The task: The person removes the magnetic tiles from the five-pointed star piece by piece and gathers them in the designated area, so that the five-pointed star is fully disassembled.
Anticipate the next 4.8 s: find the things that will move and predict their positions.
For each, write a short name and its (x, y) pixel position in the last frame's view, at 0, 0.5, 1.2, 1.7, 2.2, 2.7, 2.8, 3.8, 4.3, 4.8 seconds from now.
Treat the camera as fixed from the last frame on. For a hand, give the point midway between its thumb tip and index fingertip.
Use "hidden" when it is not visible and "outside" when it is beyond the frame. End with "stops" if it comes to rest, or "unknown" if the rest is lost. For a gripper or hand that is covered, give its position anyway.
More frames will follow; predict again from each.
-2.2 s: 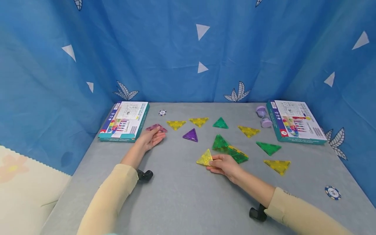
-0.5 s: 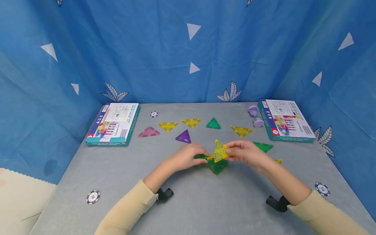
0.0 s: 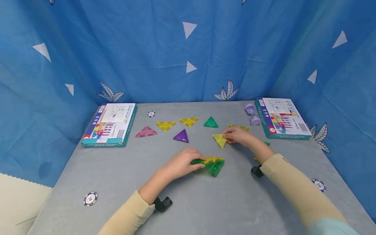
green right-triangle tile: (214, 167) (215, 167) (214, 166) (224, 156) (227, 151) (199, 138) (185, 138) (142, 140) (144, 150) (147, 151)
purple triangular magnetic tile: hidden hidden hidden (217, 165) (223, 164) (228, 168) stops
yellow right-triangle tile: (213, 160) (213, 159) (208, 162) (211, 160) (211, 161) (212, 165) (212, 164) (206, 169) (209, 167) (212, 165)
right hand: (222, 135) (221, 145) (212, 169) (220, 159) (231, 147) (204, 134) (192, 133) (145, 135) (149, 138) unknown

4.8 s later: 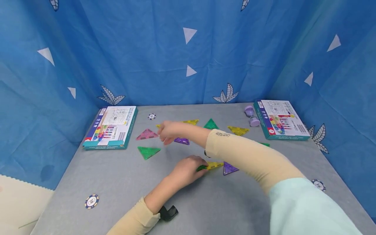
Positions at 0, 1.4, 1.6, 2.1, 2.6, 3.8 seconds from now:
purple triangular magnetic tile: (229, 169) (236, 155) (240, 147) (238, 146) (241, 146) (241, 146)
yellow right-triangle tile: (213, 166) (214, 166) (214, 166) (214, 166) (212, 166) (202, 147)

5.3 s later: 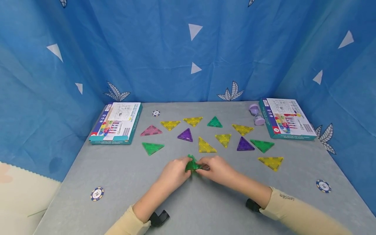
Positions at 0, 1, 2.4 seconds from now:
green right-triangle tile: (196, 166) (235, 163) (238, 162)
right hand: (197, 170) (245, 163) (197, 166)

